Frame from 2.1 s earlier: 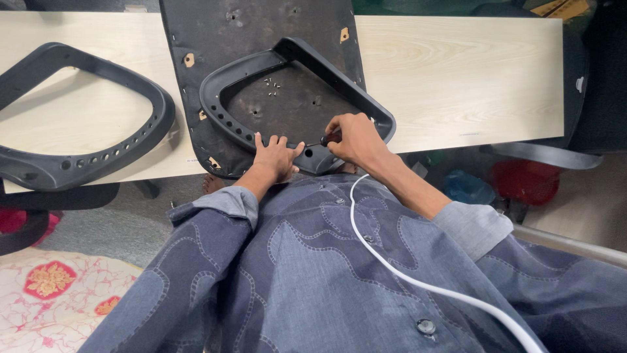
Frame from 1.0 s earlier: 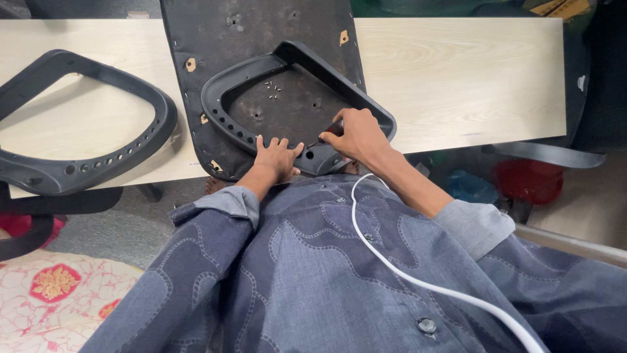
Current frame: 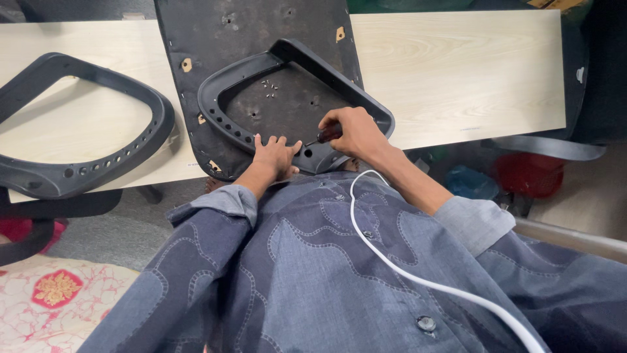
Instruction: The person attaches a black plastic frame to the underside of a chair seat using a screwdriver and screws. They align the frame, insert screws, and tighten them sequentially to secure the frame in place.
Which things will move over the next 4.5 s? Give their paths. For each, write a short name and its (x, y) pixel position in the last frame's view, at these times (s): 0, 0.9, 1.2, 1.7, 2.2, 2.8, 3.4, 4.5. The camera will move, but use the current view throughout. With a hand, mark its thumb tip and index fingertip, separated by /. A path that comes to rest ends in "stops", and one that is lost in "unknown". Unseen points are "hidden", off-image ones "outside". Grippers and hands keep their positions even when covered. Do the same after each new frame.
screwdriver with dark red handle: (327, 135) (323, 141) (321, 139) (318, 144) (310, 149) (320, 144) (345, 145) (346, 148)
left hand: (297, 172)/(300, 142) (296, 154)/(299, 154) (295, 153)/(299, 151) (297, 155)/(297, 152) (294, 154)/(298, 153) (296, 154)/(299, 149) (301, 146)/(304, 144) (304, 150)/(304, 145)
right hand: (331, 141)/(322, 127) (324, 135)/(328, 127) (326, 143)/(318, 129) (309, 156)/(312, 126) (325, 154)/(309, 149) (333, 148)/(318, 138) (352, 156)/(345, 139) (354, 156)/(347, 139)

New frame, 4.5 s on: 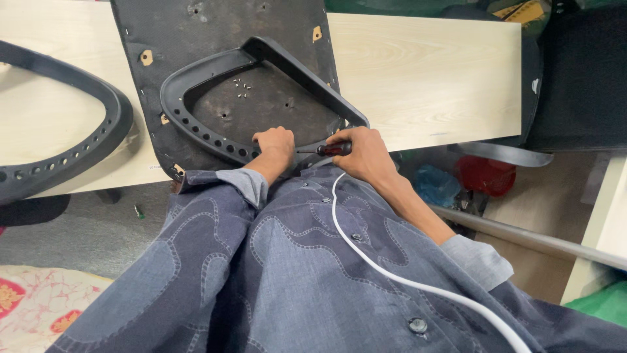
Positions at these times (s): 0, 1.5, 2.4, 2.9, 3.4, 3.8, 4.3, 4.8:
screwdriver with dark red handle: (329, 150) (318, 150) (315, 150) (315, 148) (316, 144) (316, 144) (325, 145) (326, 143)
small metal screw: hidden hidden hidden hidden (280, 140) (280, 139) (244, 117) (241, 97)
left hand: (283, 149)/(282, 144) (270, 156)/(271, 145) (269, 156)/(271, 145) (269, 156)/(270, 145) (281, 147)/(281, 132) (278, 142)/(279, 136) (243, 117)/(245, 114) (235, 97)/(239, 93)
right hand: (337, 158)/(329, 141) (319, 158)/(322, 143) (316, 158)/(318, 142) (316, 156)/(318, 140) (316, 154)/(318, 135) (316, 153)/(318, 136) (323, 153)/(326, 136) (325, 152)/(328, 135)

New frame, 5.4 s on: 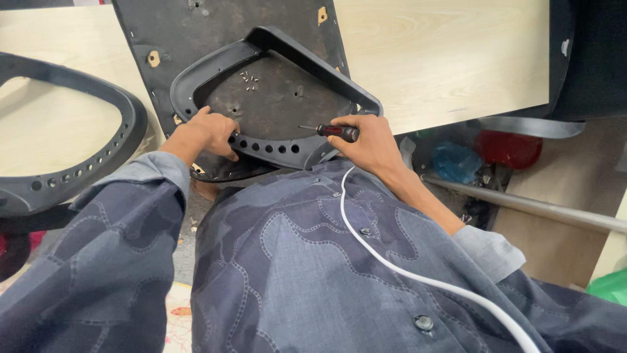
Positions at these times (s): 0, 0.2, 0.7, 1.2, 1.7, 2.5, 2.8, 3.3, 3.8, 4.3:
black plastic armrest frame: (273, 99) (273, 97) (274, 97) (262, 76) (281, 86) (264, 81) (265, 81) (265, 81) (265, 77) (265, 84)
screwdriver with dark red handle: (333, 130) (335, 129) (332, 125) (332, 121) (327, 122) (323, 128) (311, 128) (305, 125) (291, 117) (283, 117)
left hand: (233, 161)/(235, 133) (236, 158)/(237, 135) (254, 168)/(250, 142) (273, 146)/(261, 131) (296, 161)/(287, 147) (285, 154)/(274, 139) (279, 157)/(268, 142) (279, 158)/(266, 140) (279, 157)/(267, 139) (283, 146)/(277, 121)
right hand: (332, 139)/(333, 122) (335, 136)/(335, 121) (332, 133)/(333, 120) (330, 129)/(336, 112) (326, 131)/(329, 113) (319, 136)/(322, 119) (306, 135)/(306, 122) (305, 133)/(303, 118) (299, 121)/(286, 115) (297, 115)/(281, 120)

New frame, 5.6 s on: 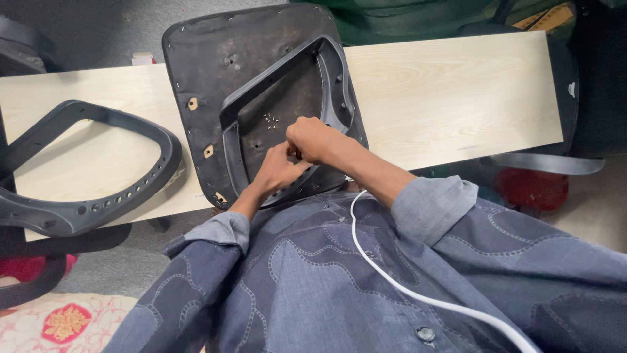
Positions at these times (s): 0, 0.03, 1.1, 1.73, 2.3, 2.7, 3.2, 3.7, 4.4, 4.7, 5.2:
right hand: (305, 154)/(295, 152) (305, 154)/(294, 152) (306, 157)/(300, 149) (304, 152)/(302, 146) (298, 145)/(307, 140) (304, 149)/(297, 145) (298, 152)/(296, 142) (290, 146)/(308, 142) (293, 152)/(308, 144) (297, 148)/(300, 141) (292, 145)/(302, 133)

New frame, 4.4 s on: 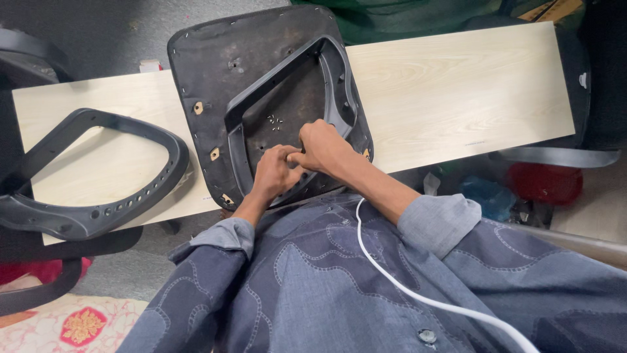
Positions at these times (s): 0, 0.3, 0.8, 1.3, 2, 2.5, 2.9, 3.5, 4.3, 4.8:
right hand: (294, 159)/(309, 149) (298, 154)/(300, 147) (293, 152)/(303, 139) (299, 156)/(293, 147) (301, 157)/(294, 150) (297, 153)/(295, 146) (293, 151)/(302, 147) (293, 153)/(299, 147) (301, 157)/(291, 153) (299, 156)/(296, 150)

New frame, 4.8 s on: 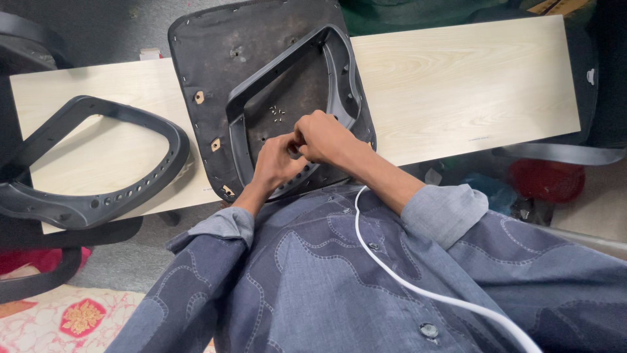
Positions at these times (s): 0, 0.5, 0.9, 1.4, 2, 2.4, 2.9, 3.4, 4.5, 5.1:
left hand: (308, 155)/(303, 143) (310, 155)/(303, 146) (314, 156)/(302, 150) (312, 157)/(300, 150) (313, 159)/(303, 151) (312, 161)/(304, 150) (310, 160)/(298, 153) (311, 157)/(305, 146) (311, 158)/(304, 150) (303, 179)/(300, 161)

